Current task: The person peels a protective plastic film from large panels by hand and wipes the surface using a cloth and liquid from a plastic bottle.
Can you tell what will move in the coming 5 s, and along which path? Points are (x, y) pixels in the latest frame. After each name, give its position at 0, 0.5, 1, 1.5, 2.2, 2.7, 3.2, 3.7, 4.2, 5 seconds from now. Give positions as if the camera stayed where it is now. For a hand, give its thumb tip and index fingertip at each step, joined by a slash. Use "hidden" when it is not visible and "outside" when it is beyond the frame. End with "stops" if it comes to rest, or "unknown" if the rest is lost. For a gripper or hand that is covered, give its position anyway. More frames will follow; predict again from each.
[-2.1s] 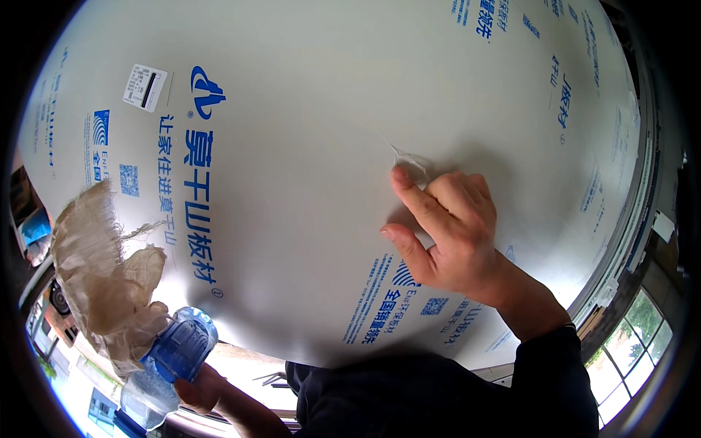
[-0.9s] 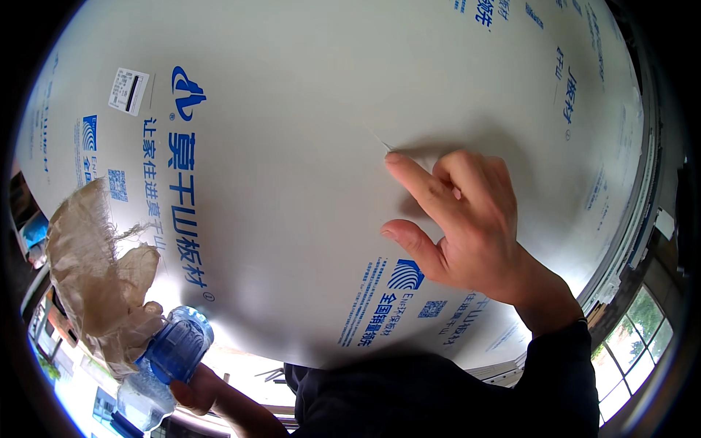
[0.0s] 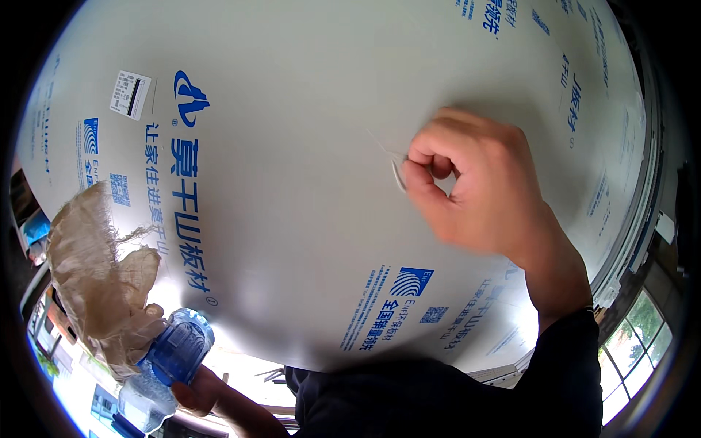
right hand: (424, 164)/(435, 169) (414, 187)/(425, 189) (402, 187)/(412, 202) (414, 207)/(424, 194) (408, 218)/(386, 198) (373, 239)/(388, 151) (373, 266)/(388, 176) (389, 254)/(389, 197) (397, 209)/(393, 218) (440, 43)/(446, 46)

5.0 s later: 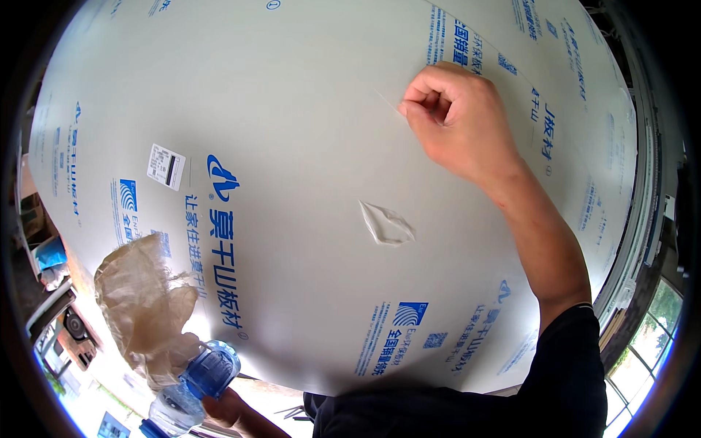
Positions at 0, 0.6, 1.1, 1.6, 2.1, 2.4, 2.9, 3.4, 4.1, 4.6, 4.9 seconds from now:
clear blue plastic bottle: (197, 388) (194, 390) (197, 387) (196, 388) (193, 387) (189, 380) (188, 413) outside outside outside outside
beige cloth rag: (146, 309) (143, 314) (147, 314) (147, 310) (141, 312) (140, 304) (129, 348) (184, 408) (212, 413) (215, 410) (207, 410)
left hand: (195, 397)/(171, 377) (188, 399)/(175, 372) (190, 398)/(178, 371) (188, 399)/(177, 372) (186, 399)/(175, 371) (184, 391)/(163, 370) (192, 420)/(156, 397) outside/(202, 436) outside outside outside
right hand: (412, 109)/(417, 111) (418, 113)/(426, 109) (419, 124)/(416, 124) (418, 128)/(413, 134) (414, 149)/(407, 135) (463, 141)/(465, 110) (451, 276)/(483, 230) (464, 325)/(494, 291) (483, 299)/(483, 301) (482, 294)/(485, 302) (483, 301)/(487, 307)

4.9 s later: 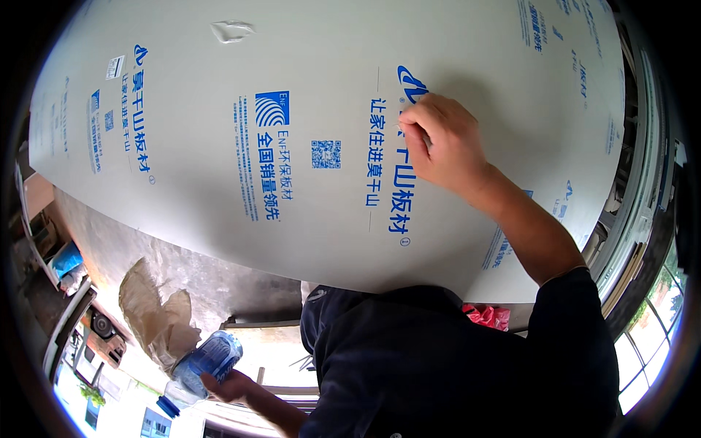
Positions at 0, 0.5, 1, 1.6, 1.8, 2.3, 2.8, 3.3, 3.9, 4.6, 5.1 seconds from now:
clear blue plastic bottle: (200, 371) (195, 369) (191, 366) (182, 355) (176, 360) (213, 362) (354, 383) (511, 369) (581, 304) (631, 221) (651, 162)
beige cloth rag: (157, 316) (151, 310) (147, 304) (135, 296) (123, 308) (176, 307) (399, 357) (533, 343) (601, 307) (649, 201) (660, 132)
left hand: (197, 375)/(182, 360) (193, 373)/(177, 357) (190, 370)/(175, 354) (178, 361)/(157, 349) (174, 366)/(150, 353) (221, 372)/(185, 349) (369, 388)/(341, 368) (505, 374)/(521, 361) (574, 312)/(587, 297) (629, 235)/(631, 214) (652, 171)/(651, 149)
right hand: (408, 125)/(412, 128) (407, 142)/(402, 142) (407, 161)/(400, 152) (359, 249)/(354, 194) (440, 197)/(472, 151) (457, 259)/(495, 236) (408, 376)/(413, 365) (522, 348)/(531, 341) (593, 309)/(599, 304) (642, 214)/(645, 204) (660, 145)/(660, 135)

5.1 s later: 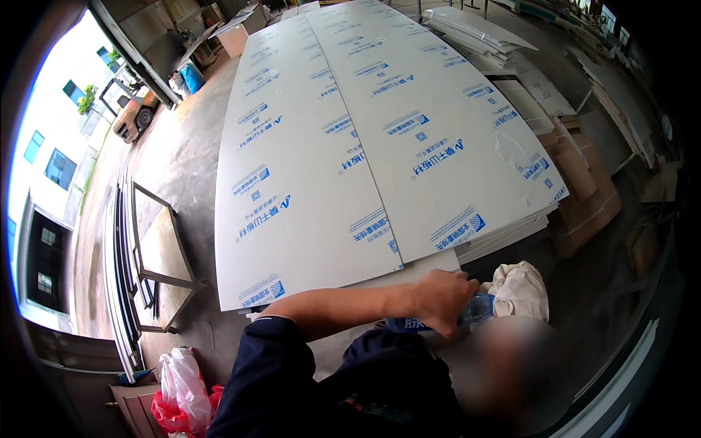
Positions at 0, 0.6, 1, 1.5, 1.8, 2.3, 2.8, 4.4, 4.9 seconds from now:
clear blue plastic bottle: (455, 314) (499, 226) (495, 209) (496, 198) (489, 186) (480, 178) (476, 170) (459, 157) (439, 166)
beige cloth rag: (518, 292) (536, 205) (539, 181) (509, 157) (522, 163) (507, 149) (521, 156) (533, 166) (492, 178)
blue bottle cap: hidden hidden (481, 205) (475, 195) (472, 189) (463, 180) (458, 173) (437, 160) (418, 166)
left hand: (450, 330)/(463, 295) (496, 248)/(495, 216) (494, 234)/(485, 207) (501, 219)/(480, 202) (496, 208)/(473, 191) (487, 202)/(463, 179) (484, 198)/(457, 168) (464, 182)/(436, 156) (445, 188)/(416, 164)
right hand: (513, 318)/(519, 299) (517, 224)/(513, 207) (536, 182)/(536, 172) (512, 167)/(507, 155) (516, 164)/(511, 152) (512, 163)/(504, 150) (516, 160)/(510, 148) (530, 176)/(527, 159) (503, 188)/(494, 169)

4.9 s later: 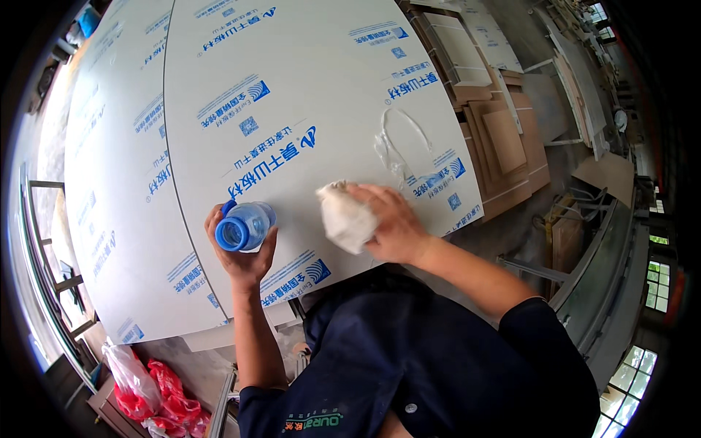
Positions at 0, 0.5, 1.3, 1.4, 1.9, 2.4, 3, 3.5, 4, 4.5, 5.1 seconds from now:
beige cloth rag: (347, 216) (328, 220) stops
left hand: (271, 230)/(221, 209) (254, 250)/(211, 245) (407, 211)/(399, 193) (421, 187)/(409, 164) (414, 163)/(399, 138) (413, 161)/(399, 135) (401, 150)/(396, 131) (377, 125)/(379, 122) (376, 122)/(377, 124) stops
right hand: (363, 228)/(352, 201) (431, 193)/(428, 180) (432, 130)/(429, 124) stops

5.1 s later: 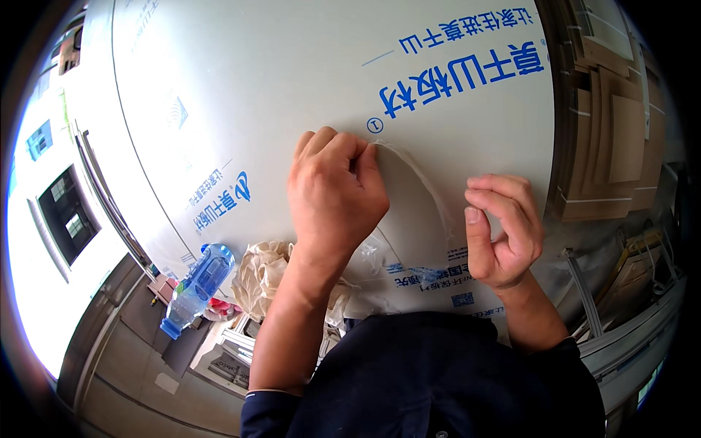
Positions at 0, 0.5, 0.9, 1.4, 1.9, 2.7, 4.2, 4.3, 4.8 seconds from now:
clear blue plastic bottle: (199, 288) (199, 288) (199, 288) (199, 288) (199, 288) (200, 286) (236, 348) (237, 351) (238, 354)
blue bottle cap: hidden hidden hidden hidden hidden (224, 222) (207, 378) stops
left hand: (359, 149)/(357, 158) (364, 150)/(360, 159) (360, 143)/(360, 156) (377, 127)/(372, 132) (433, 264)/(419, 262) (232, 230)/(212, 217) (213, 378)/(199, 378) (217, 380)/(203, 381) (224, 380)/(205, 368)
right hand: (476, 205)/(473, 193) (474, 204)/(471, 192) (479, 199)/(474, 189) (479, 185)/(475, 179) (487, 143)/(481, 132) (221, 289)/(178, 249) (248, 341)/(220, 345) (251, 346)/(223, 350) (254, 352)/(231, 354)

